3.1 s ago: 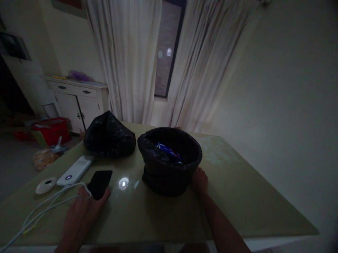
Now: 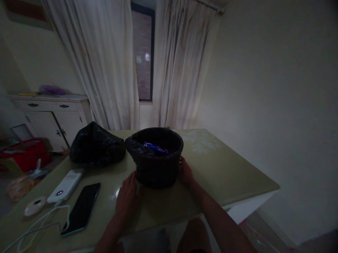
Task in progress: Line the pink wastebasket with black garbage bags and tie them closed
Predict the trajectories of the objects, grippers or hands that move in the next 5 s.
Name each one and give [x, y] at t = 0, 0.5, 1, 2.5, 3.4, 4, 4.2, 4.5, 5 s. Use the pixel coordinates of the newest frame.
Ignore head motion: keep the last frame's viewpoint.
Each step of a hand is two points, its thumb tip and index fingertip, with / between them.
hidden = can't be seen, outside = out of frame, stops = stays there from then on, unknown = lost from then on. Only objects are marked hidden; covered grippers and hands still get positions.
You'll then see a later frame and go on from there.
black garbage bag with trash: [156, 158] [159, 153] [162, 151] [163, 153] [166, 148] [166, 148] [167, 148] [170, 147] [165, 146]
left hand: [140, 186]/[136, 175] [139, 173]/[140, 172] [148, 155]/[151, 158] [131, 150]/[130, 147] [149, 124]/[146, 112] [141, 120]/[145, 123] [158, 123]/[155, 127] [161, 136]/[164, 127] [158, 120]/[167, 126]
right hand: [178, 166]/[178, 156] [185, 156]/[187, 148] [190, 131]/[187, 131] [206, 141]/[206, 138] [163, 138]/[161, 131] [189, 142]/[188, 138] [195, 134]/[196, 134] [189, 122]/[182, 126] [171, 121]/[172, 122]

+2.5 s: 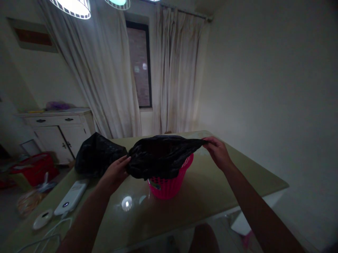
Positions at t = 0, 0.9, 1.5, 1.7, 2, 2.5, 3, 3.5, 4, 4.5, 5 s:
black garbage bag with trash: [161, 157] [164, 152] [164, 152] [165, 153] [167, 151] [163, 151] [160, 152] [162, 150] [164, 155] [161, 153] [161, 154]
left hand: [131, 157]/[131, 155] [144, 131]/[141, 120] [140, 127]/[143, 130] [155, 129]/[153, 133] [160, 141]/[162, 133] [155, 126]/[165, 132] [163, 134]/[161, 134] [156, 126]/[158, 132] [162, 129]/[164, 128] [159, 130]/[160, 133] [160, 130]/[159, 135]
right hand: [204, 143]/[205, 140] [162, 143]/[160, 136] [188, 145]/[187, 141] [194, 137]/[194, 137] [185, 126]/[179, 130] [169, 126]/[170, 126] [160, 141]/[157, 128] [164, 129]/[168, 127] [154, 131]/[157, 135] [159, 140]/[159, 143] [160, 137]/[158, 134]

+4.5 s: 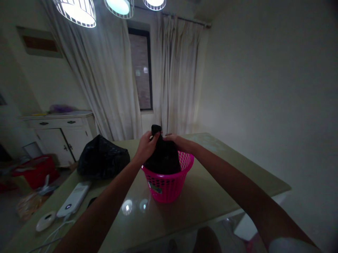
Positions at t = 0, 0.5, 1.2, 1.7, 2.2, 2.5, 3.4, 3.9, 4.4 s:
black garbage bag with trash: [164, 155] [163, 155] [159, 160] [161, 145] [216, 100] [217, 143] [227, 168] stops
empty black garbage bag: [102, 159] [102, 159] [102, 159] [102, 159] [102, 159] [99, 157] [140, 116] [166, 144] [169, 146]
pink plastic wastebasket: [166, 180] [166, 180] [164, 181] [165, 172] [158, 169] [158, 175] stops
left hand: [161, 132]/[162, 135] [162, 132]/[161, 137] [154, 164]/[158, 159] [167, 179]/[170, 180] [163, 182]/[165, 172] [123, 161]/[110, 157] [136, 99]/[144, 109] [138, 142]/[134, 137] [138, 148]/[138, 147]
right hand: [161, 142]/[161, 145] [162, 139]/[160, 136] [164, 158]/[160, 144] [174, 120]/[174, 122] [250, 95]/[248, 90] [222, 127]/[221, 124] [173, 136]/[178, 119] [192, 154]/[191, 143] [194, 153]/[191, 152]

